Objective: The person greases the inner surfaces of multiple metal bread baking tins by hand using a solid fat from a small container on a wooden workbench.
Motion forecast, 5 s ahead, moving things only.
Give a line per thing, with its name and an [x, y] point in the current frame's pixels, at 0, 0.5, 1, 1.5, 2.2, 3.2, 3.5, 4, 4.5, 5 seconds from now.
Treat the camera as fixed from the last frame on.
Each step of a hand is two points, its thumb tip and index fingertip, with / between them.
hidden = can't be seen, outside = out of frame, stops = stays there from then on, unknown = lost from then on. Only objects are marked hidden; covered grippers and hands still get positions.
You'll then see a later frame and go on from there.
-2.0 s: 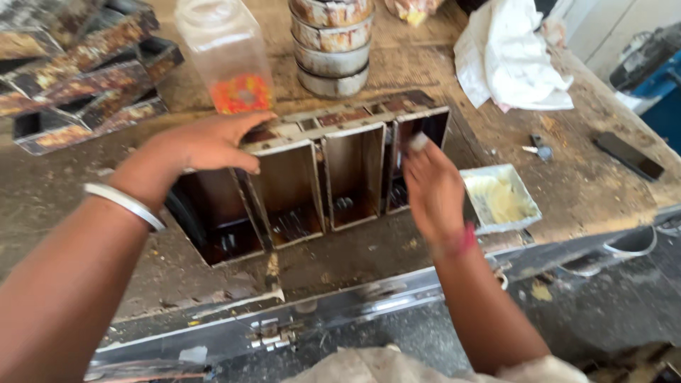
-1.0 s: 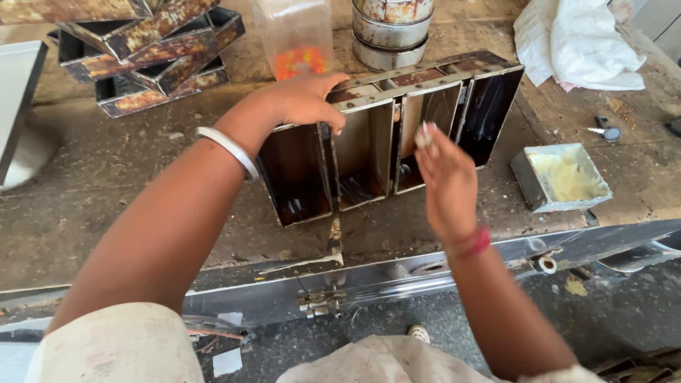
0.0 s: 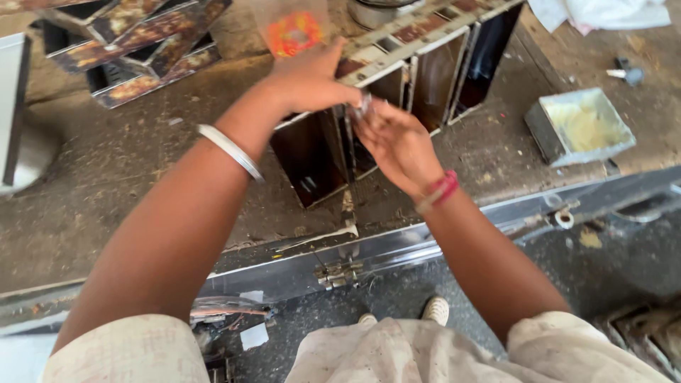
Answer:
four-compartment metal bread tin: [399, 96] [393, 106] [399, 113] [418, 93] [406, 101] [383, 114] [385, 114] [363, 111] [357, 109] [370, 104]
small square metal container of fat: [580, 127] [580, 127] [552, 129] [571, 131] stops
left hand: [356, 108]/[338, 36] [340, 122]/[349, 37] [343, 127]/[357, 41] [348, 117]/[353, 39] [353, 131]/[351, 48] [328, 129]/[336, 50] [322, 128]/[333, 50] [301, 127]/[317, 50] [292, 123]/[316, 49] [307, 128]/[325, 52]
right hand: [381, 116]/[376, 116] [568, 167]/[582, 173] [550, 132]/[555, 135] [419, 206]/[418, 197] [321, 177]/[309, 158] [569, 198]/[570, 204] [595, 186]/[610, 192] [594, 136]/[594, 153] [557, 200]/[576, 168] [609, 182]/[577, 165]

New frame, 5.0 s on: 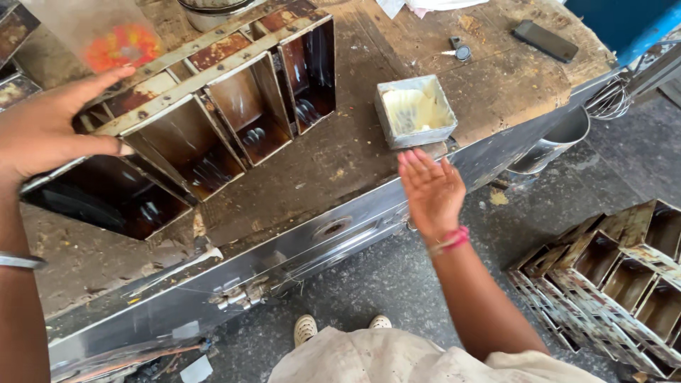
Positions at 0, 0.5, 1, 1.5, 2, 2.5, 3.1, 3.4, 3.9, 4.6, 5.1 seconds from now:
left hand: [127, 153]/[128, 69] [131, 148]/[130, 68] [137, 151]/[136, 72] [136, 152]/[134, 72] [135, 153]/[131, 74] [133, 155]/[132, 75] [136, 161]/[132, 78] [136, 161]/[134, 83] [126, 155]/[124, 77] [130, 145]/[127, 69] [141, 150]/[133, 75]
right hand: [444, 158]/[420, 146] [491, 119]/[459, 113] [471, 126]/[458, 99] [455, 72]/[451, 84] [424, 166]/[463, 138] [468, 135]/[486, 66] [445, 87]/[419, 51] [458, 95]/[492, 24] [396, 93]/[413, 64] [393, 154]/[438, 120] [414, 169]/[367, 152]

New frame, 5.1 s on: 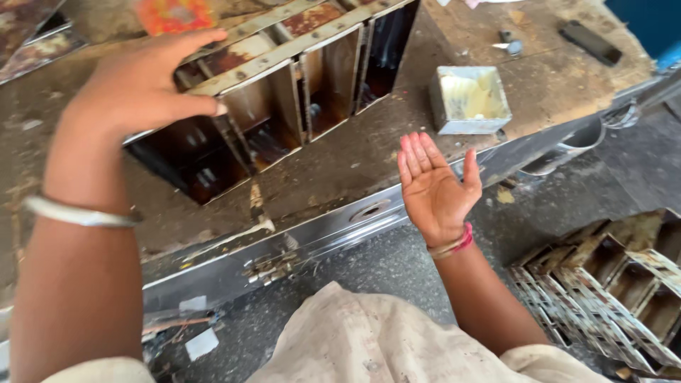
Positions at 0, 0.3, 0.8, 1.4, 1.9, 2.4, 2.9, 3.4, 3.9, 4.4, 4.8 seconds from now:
four-compartment metal bread tin: [287, 90] [293, 92] [271, 85] [279, 88] [282, 86] [325, 147] [488, 312] [558, 327] [607, 299] [587, 262] [578, 243]
left hand: [215, 113]/[214, 33] [216, 118]/[216, 39] [253, 84]/outside [258, 80]/outside [265, 83]/[228, 21] [332, 226]/[296, 137] [482, 341]/[479, 290] [586, 315]/[555, 308] [637, 320]/[618, 325] [619, 279]/[582, 282] [603, 257]/[583, 268]
right hand: [478, 154]/[428, 135] [370, 201]/[384, 202] [471, 70]/[480, 70] [430, 138]/[469, 109] [371, 231]/[385, 200] [443, 293]/[421, 251] outside outside outside outside outside

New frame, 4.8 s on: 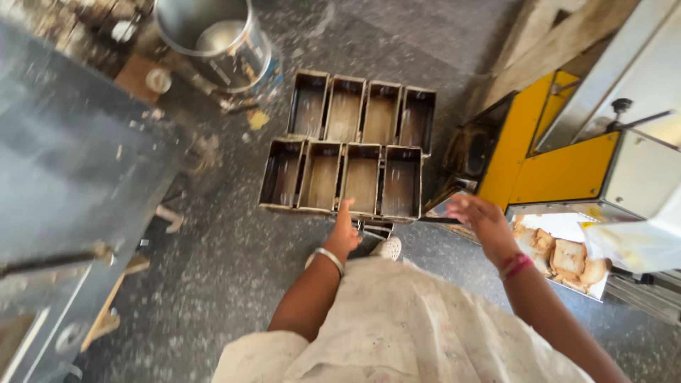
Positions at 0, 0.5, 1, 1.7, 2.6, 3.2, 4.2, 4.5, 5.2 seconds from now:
four-compartment metal bread tin: [343, 181] [368, 163] [388, 177] [390, 183] [311, 192] [311, 192] hidden hidden hidden
left hand: [351, 200]/[355, 212] [308, 157]/[308, 164] [303, 154]/[309, 165] [319, 147]/[307, 155] [217, 347]/[210, 336] outside outside outside outside
right hand: [466, 202]/[453, 198] [440, 167]/[439, 166] [471, 166]/[465, 180] [471, 180]/[481, 181] [291, 269]/[291, 288] outside outside outside outside

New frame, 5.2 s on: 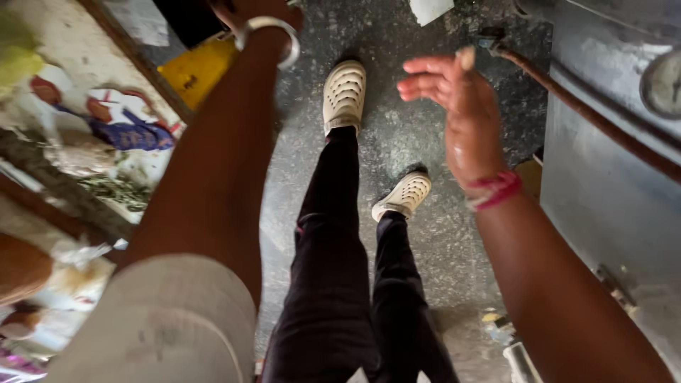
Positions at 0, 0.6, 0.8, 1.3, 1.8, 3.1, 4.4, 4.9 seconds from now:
four-compartment metal bread tin: [202, 16] outside outside [335, 81] outside hidden hidden hidden
left hand: [292, 19]/outside [277, 36]/[286, 14] [297, 38]/[305, 10] [346, 91]/[336, 79] outside unknown
right hand: [474, 60]/[411, 73] [465, 56]/[413, 73] [500, 44]/[437, 66] [560, 25]/[473, 59] outside/[675, 82] outside outside outside

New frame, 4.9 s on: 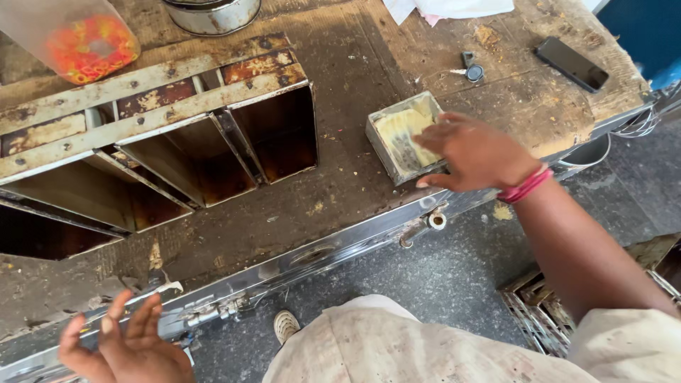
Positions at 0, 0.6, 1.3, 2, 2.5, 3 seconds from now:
four-compartment metal bread tin: [133, 160] [133, 160] [153, 158] [160, 150] [172, 147] [169, 148]
left hand: [105, 334]/[90, 325] [129, 276]/[91, 271] [31, 199]/[3, 100] [63, 187]/[41, 97] [68, 179]/[55, 91] [65, 182]/[44, 93]
right hand: [420, 185]/[414, 136] [427, 162]/[420, 145] [208, 243]/[147, 252] [33, 245]/[59, 200] outside [37, 307]/[106, 283]

